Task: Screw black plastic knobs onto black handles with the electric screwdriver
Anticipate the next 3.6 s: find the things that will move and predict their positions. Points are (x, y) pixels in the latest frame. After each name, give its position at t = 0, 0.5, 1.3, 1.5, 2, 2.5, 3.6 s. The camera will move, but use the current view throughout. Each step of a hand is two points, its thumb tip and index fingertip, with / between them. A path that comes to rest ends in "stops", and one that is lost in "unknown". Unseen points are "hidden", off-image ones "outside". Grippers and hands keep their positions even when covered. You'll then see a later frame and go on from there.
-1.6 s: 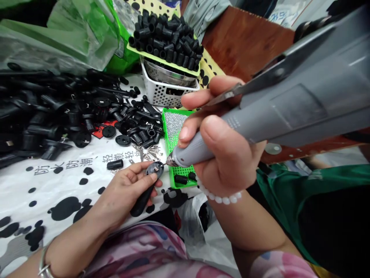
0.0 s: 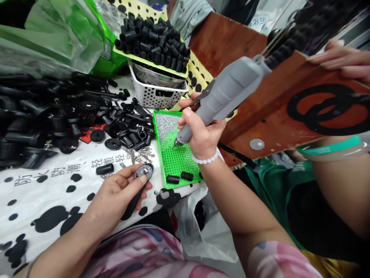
gray electric screwdriver: (224, 97) (212, 98) (210, 99) (210, 99) (263, 90) (233, 123) (216, 139)
left hand: (153, 175)/(147, 170) (154, 175)/(149, 170) (154, 176)/(147, 168) (152, 175)/(147, 168) (154, 179)/(147, 167) (153, 180)/(150, 166) (151, 185)/(142, 195)
right hand: (186, 109)/(192, 99) (176, 109)/(181, 105) (175, 111)/(178, 106) (176, 111)/(180, 106) (206, 95)/(213, 78) (158, 139)/(165, 103) (133, 155)/(139, 130)

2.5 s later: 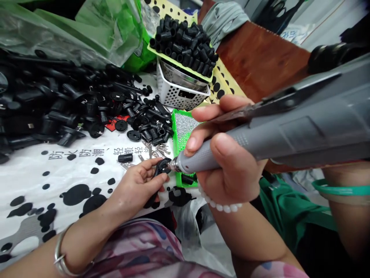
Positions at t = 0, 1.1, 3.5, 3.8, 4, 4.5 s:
gray electric screwdriver: (277, 131) (256, 144) hidden hidden outside outside
left hand: (173, 175)/(167, 161) (170, 179)/(162, 187) unknown
right hand: (218, 134)/(228, 101) (180, 146)/(189, 124) unknown

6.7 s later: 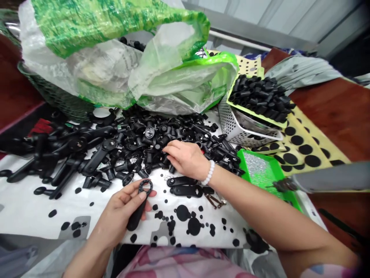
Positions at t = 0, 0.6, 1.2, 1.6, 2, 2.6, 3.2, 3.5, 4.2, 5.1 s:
black plastic handle: (139, 205) (140, 203) (153, 202) (163, 206) (174, 206) (181, 224) (185, 211) (191, 216) (175, 204) (150, 192)
black plastic handle: (186, 191) (186, 191) hidden hidden hidden hidden hidden hidden hidden (196, 189)
black plastic knob: hidden (165, 159) (160, 184) (167, 186) (177, 189) (188, 217) (194, 203) (197, 205) (171, 185) (161, 183)
left hand: (150, 191)/(149, 183) (150, 187)/(148, 180) (159, 192)/(153, 172) (168, 196)/(162, 175) (180, 200)/(171, 176) (175, 224)/(184, 201) (177, 212)/(192, 191) (181, 218)/(202, 200) (169, 183)/(175, 175) (188, 195)/(192, 180)
right hand: (168, 156)/(164, 153) (164, 164)/(159, 157) (163, 184)/(158, 178) (173, 188)/(167, 182) (185, 192)/(178, 184) (199, 228)/(196, 206) (202, 221)/(202, 196) (203, 225)/(204, 204) (206, 205)/(208, 187) (214, 189)/(213, 178)

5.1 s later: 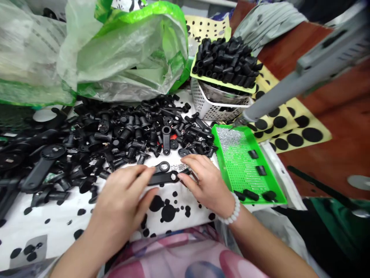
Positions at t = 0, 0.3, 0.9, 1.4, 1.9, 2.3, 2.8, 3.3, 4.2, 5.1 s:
black plastic handle: (162, 178) (157, 176) (147, 172) (156, 170) (161, 169) (159, 187) (160, 189) (161, 186) (167, 197) (167, 197)
black plastic knob: hidden hidden hidden (178, 161) (178, 163) (177, 171) (176, 175) (182, 168) (175, 160) (170, 167)
left hand: (153, 187)/(156, 170) (173, 179)/(177, 175) (161, 171)/(152, 157) (167, 169)/(164, 154) (174, 171)/(169, 155) (168, 162)/(169, 164) (170, 170)/(166, 169) (171, 168)/(170, 162) (167, 161)/(169, 152) (163, 171)/(166, 157)
right hand: (181, 174)/(181, 162) (197, 158)/(197, 152) (193, 148)/(191, 152) (181, 163)/(187, 156) (172, 171)/(178, 152) (173, 183)/(176, 160) (178, 187)/(176, 168) (183, 175)/(188, 155) (175, 166)/(177, 146) (169, 173)/(176, 183)

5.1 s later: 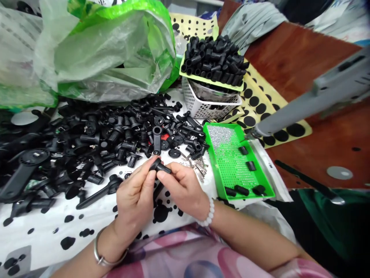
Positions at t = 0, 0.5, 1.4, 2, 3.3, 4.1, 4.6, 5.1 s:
gray electric screwdriver: (315, 99) (315, 99) (315, 99) (315, 99) (315, 99) (317, 68) (329, 110) (309, 128)
black plastic handle: (157, 191) (161, 173) (163, 176) (164, 178) (178, 192) (219, 187) (207, 191) (208, 191)
black plastic knob: (160, 167) (166, 170) (182, 169) (172, 170) (186, 174) (226, 173) (214, 177) (216, 178)
left hand: (153, 171)/(156, 157) (163, 180)/(160, 150) (172, 178)/(168, 162) (170, 181)/(166, 161) (183, 171)/(186, 170) (230, 177)/(224, 175) (220, 177)/(212, 175) (223, 179)/(213, 176)
right hand: (159, 173)/(166, 183) (174, 180)/(170, 154) (189, 170)/(190, 167) (178, 173)/(179, 172) (265, 99)/(369, 35) (269, 101)/(335, 57) (269, 120)/(284, 109) (267, 131)/(274, 123)

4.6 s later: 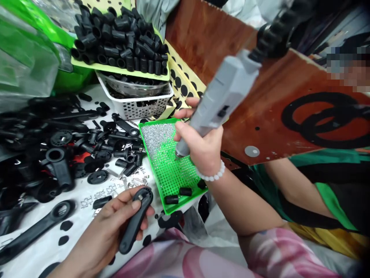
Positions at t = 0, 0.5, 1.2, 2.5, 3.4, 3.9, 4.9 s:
gray electric screwdriver: (220, 100) (211, 122) (208, 125) hidden hidden hidden (190, 133)
black plastic handle: (136, 220) (135, 221) (135, 220) (137, 217) (136, 217) (137, 213) (137, 212)
right hand: (173, 120)/(187, 103) (177, 133)/(186, 119) (176, 137)/(185, 120) unknown

